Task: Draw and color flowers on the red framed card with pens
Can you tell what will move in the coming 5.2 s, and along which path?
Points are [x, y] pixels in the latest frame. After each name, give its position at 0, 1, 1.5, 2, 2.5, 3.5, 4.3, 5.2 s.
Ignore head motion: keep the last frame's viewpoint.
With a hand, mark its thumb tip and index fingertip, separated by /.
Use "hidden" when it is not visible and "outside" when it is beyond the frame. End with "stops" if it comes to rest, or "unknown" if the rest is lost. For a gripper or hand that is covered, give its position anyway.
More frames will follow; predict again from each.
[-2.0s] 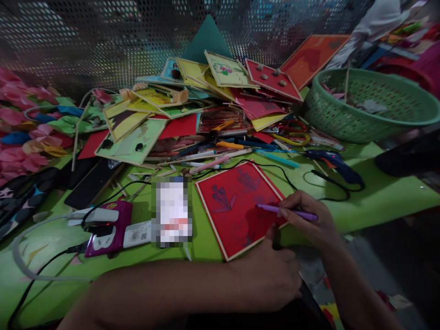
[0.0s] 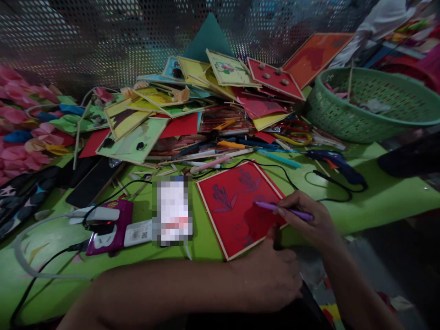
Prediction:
purple pen: [285, 210] [287, 213] [289, 213] [289, 211] [285, 210] [297, 207] [315, 204] [307, 205]
right hand: [278, 208]/[282, 212] [279, 209]/[284, 214] [280, 209]/[286, 214] [281, 207]/[285, 213] [277, 209]/[282, 212] [289, 202]/[294, 204] [305, 199]/[310, 203] [296, 200]/[302, 205]

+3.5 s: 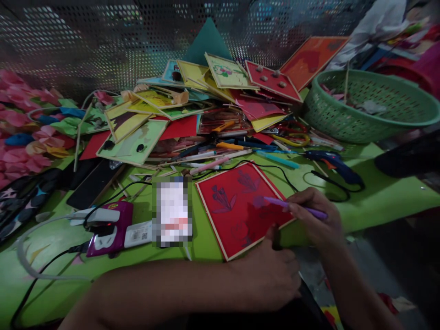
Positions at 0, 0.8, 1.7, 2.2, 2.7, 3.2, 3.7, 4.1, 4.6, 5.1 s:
purple pen: [296, 207] [313, 204] [306, 205] [306, 205] [305, 205] [303, 208] stops
right hand: [288, 203]/[293, 204] [303, 199]/[309, 203] [294, 200]/[301, 205] [295, 201]/[302, 206] [293, 201]/[300, 206] [292, 204]/[298, 209] [294, 203]/[301, 208] [297, 202]/[304, 209] [297, 203]/[303, 210] [294, 205]/[299, 211]

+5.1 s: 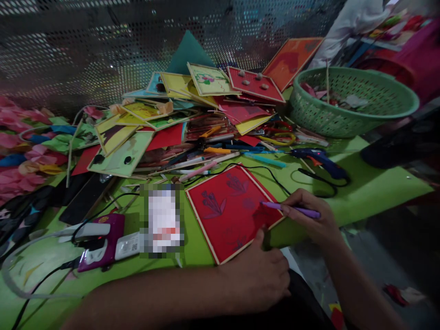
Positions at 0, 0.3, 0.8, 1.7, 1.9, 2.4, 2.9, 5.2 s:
purple pen: [291, 209] [291, 209] [291, 206] [316, 197] [311, 192] [310, 196] [292, 202] [282, 200]
left hand: [291, 294]/[280, 277] [291, 294]/[279, 277] [291, 294]/[280, 277] [295, 301]/[278, 279] [305, 296]/[281, 274] [224, 177]/[215, 167] [216, 179]/[207, 166] unknown
right hand: [280, 206]/[286, 211] [280, 205]/[286, 210] [282, 204]/[288, 208] [310, 189]/[314, 193] [306, 188]/[305, 186] [302, 192]/[295, 187] [284, 203]/[275, 195] [276, 207]/[270, 193]

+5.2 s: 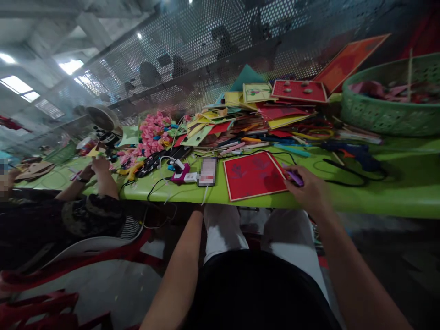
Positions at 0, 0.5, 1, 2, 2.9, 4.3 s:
purple pen: [293, 176] [293, 176] [291, 176] [291, 175] [291, 174] [298, 192]
red framed card with flower drawings: [254, 176] [254, 176] [254, 176] [254, 176] [254, 176] [255, 189]
right hand: [285, 180]/[283, 170] [288, 182]/[283, 171] [286, 182]/[283, 171] [285, 180]/[283, 171] [285, 179]/[281, 170] [294, 195]/[289, 186]

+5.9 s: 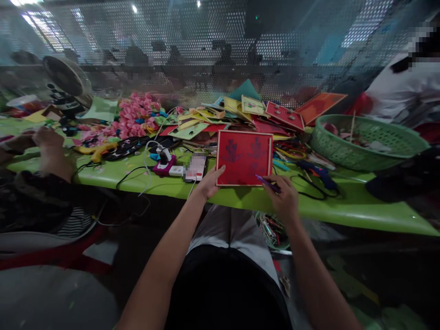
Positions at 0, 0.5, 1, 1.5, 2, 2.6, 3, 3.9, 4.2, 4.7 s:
purple pen: [268, 183] [262, 186] [258, 188] [257, 186] [259, 187] [259, 185] [258, 185] stops
left hand: [223, 162]/[228, 162] [227, 166]/[229, 164] [231, 171]/[229, 163] [228, 168]/[229, 165] stops
right hand: [265, 184]/[264, 181] [259, 186]/[256, 182] [256, 189]/[255, 185] [256, 189]/[254, 184] [258, 187]/[257, 185] stops

